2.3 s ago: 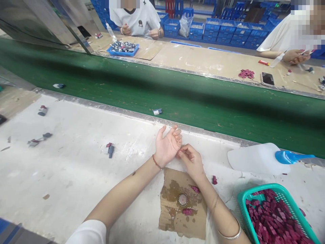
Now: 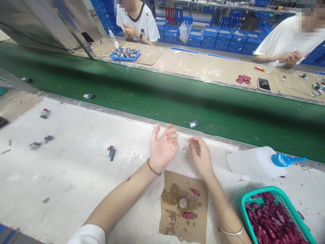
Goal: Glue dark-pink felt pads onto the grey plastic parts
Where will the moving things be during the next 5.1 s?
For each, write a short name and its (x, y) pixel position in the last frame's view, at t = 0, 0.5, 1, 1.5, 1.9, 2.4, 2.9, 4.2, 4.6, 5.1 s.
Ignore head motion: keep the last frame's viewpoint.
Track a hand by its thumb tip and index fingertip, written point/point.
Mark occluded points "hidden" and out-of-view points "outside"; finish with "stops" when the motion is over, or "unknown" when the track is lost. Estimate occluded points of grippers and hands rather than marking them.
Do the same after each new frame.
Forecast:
grey and navy plastic part: (193, 124) (200, 127) (193, 150) stops
grey and navy plastic part: (88, 96) (88, 96) (88, 96) (88, 96) (88, 96) (88, 96) (88, 96) (88, 96) (88, 96) (158, 115)
left hand: (161, 126)/(165, 127) (133, 118)/(125, 121) (127, 119)/(113, 124) (137, 122)/(126, 127) (137, 122)/(129, 130) (115, 134)/(124, 150) (96, 160)/(122, 171) (130, 121)/(139, 139) (129, 121)/(140, 136) (161, 117)/(162, 112)
right hand: (190, 143)/(187, 140) (198, 129)/(196, 126) (161, 163)/(157, 157) (161, 166)/(156, 171) (165, 167)/(161, 174) (168, 166)/(165, 172) (167, 169)/(165, 176) (170, 158)/(167, 163) (172, 159)/(168, 164) (208, 170)/(198, 166)

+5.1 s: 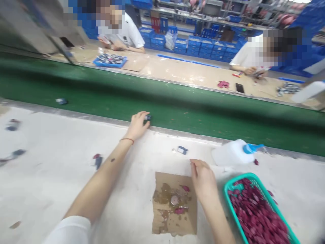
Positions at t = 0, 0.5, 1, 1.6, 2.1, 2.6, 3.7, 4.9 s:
grey and navy plastic part: (147, 119) (157, 128) (158, 171) (150, 179) (145, 177) (141, 177) (145, 186) (172, 128)
dark-pink pad: hidden hidden (230, 191) (172, 197) (170, 197) (171, 198) (168, 191) (177, 126)
left hand: (150, 121)/(151, 115) (155, 125)/(158, 127) (162, 172)/(163, 167) (161, 182)/(162, 175) (160, 181)/(163, 176) (155, 177)/(160, 170) (164, 194)/(171, 186) (173, 130)/(175, 125)
right hand: (196, 166)/(187, 163) (241, 197)/(232, 193) (233, 194)/(228, 192) (173, 199)/(173, 203) (171, 196)/(174, 206) (172, 197)/(174, 208) (170, 189)/(171, 196) (231, 193)/(226, 194)

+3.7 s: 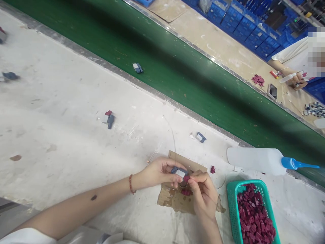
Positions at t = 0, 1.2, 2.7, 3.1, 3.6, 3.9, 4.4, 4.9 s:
grey and navy plastic part: (201, 138) (201, 138) (187, 176) (181, 168) (180, 168) (182, 172) (185, 178) (185, 183)
grey and navy plastic part: (179, 173) (201, 112) (228, 128) stops
dark-pink pad: (186, 178) (203, 112) hidden hidden hidden hidden hidden hidden
dark-pink pad: hidden hidden (195, 185) (195, 182) (186, 186) (186, 187) (200, 188) (194, 184)
left hand: (184, 181)/(187, 172) (198, 115)/(201, 110) (194, 177)/(189, 174) (187, 170)/(184, 164) (185, 175)/(185, 165) (187, 172)/(187, 175) (188, 178)/(185, 180) (190, 182)/(183, 187)
right hand: (191, 178)/(188, 183) (236, 193)/(229, 192) (194, 185)/(189, 174) (195, 185)/(192, 183) (188, 189)/(183, 186) (188, 190)/(181, 189) (200, 188)/(200, 189) (194, 187)/(193, 185)

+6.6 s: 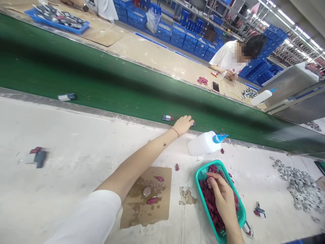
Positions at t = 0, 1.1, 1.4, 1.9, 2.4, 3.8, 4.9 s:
grey and navy plastic part: (192, 124) (100, 179) (111, 180) (116, 187) (123, 189) (182, 122) (182, 122)
grey and navy plastic part: (67, 97) (67, 97) (67, 97) (67, 97) (67, 97) hidden (85, 166)
white glue bottle with blue nozzle: (205, 144) (205, 144) (205, 144) (205, 144) (205, 144) (203, 156) (177, 207)
small blue nozzle cap: (226, 136) (226, 136) (226, 136) (226, 136) (226, 136) (238, 142) (209, 150)
dark-pink pad: (208, 175) (135, 189) (138, 188) (135, 184) (127, 190) (178, 123) (178, 123)
left hand: (189, 126)/(194, 126) (130, 173)/(131, 172) (132, 180)/(136, 177) (133, 188)/(135, 182) (132, 189)/(142, 183) (144, 113)/(150, 113) (92, 169)/(99, 161)
right hand: (210, 177)/(206, 175) (144, 189)/(145, 195) (150, 185)/(149, 192) (147, 180)/(147, 182) (142, 187)/(140, 192) (191, 158)/(209, 149) (184, 215)/(178, 197)

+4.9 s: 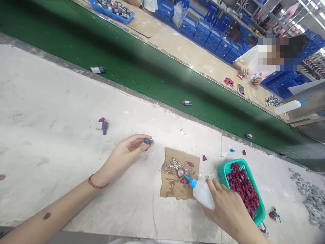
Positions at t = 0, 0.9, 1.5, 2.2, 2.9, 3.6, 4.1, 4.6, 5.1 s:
grey and navy plastic part: (148, 142) (156, 144) (140, 120) stops
grey and navy plastic part: (97, 70) (97, 70) (146, 86) (189, 121) (189, 151) (178, 150) (183, 161) (182, 163) (195, 158)
white glue bottle with blue nozzle: (204, 194) (226, 140) (223, 138) stops
dark-pink pad: hidden hidden (245, 170) (245, 178) (196, 165) (184, 165) (192, 163) (187, 164) (202, 158)
left hand: (152, 145)/(152, 140) (159, 146)/(157, 140) (142, 97)/(140, 93) (167, 115)/(166, 118) (180, 156)/(178, 152) (178, 163)/(178, 153) (179, 167)/(180, 171) (181, 169)/(179, 173) (181, 163)/(182, 163)
right hand: (213, 201)/(205, 186) (219, 142)/(232, 136) (240, 171)/(234, 170) (236, 174)/(231, 172) (188, 165)/(185, 161) (187, 173)/(179, 172) (191, 171)/(188, 170) (187, 172)/(181, 171) (215, 170)/(207, 167)

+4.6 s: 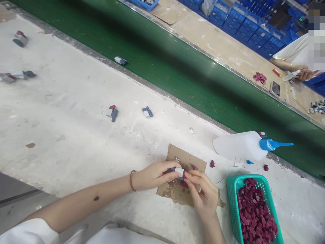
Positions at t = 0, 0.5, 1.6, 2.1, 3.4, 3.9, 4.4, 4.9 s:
grey and navy plastic part: (178, 172) (191, 169) (211, 107) (211, 107) (211, 107) (211, 107) (211, 107) hidden
grey and navy plastic part: (120, 61) (120, 61) (154, 81) (163, 84) (183, 174) (184, 175) (184, 180) (205, 142)
dark-pink pad: (184, 175) (204, 173) (215, 104) (215, 104) (215, 104) (215, 104) (215, 104) hidden
dark-pink pad: hidden hidden (225, 184) (182, 175) (190, 176) (186, 174) (184, 180) (191, 134)
left hand: (181, 173)/(179, 177) (183, 167)/(184, 166) (155, 86)/(158, 78) (160, 80)/(163, 86) (179, 170)/(183, 169) (180, 174)/(183, 172) (180, 181)/(177, 180) (187, 136)/(188, 129)
right hand: (188, 179)/(181, 176) (223, 185)/(214, 178) (230, 183)/(225, 186) (185, 175)/(185, 184) (197, 173)/(194, 181) (190, 170)/(188, 178) (186, 172)/(184, 182) (241, 198)/(238, 196)

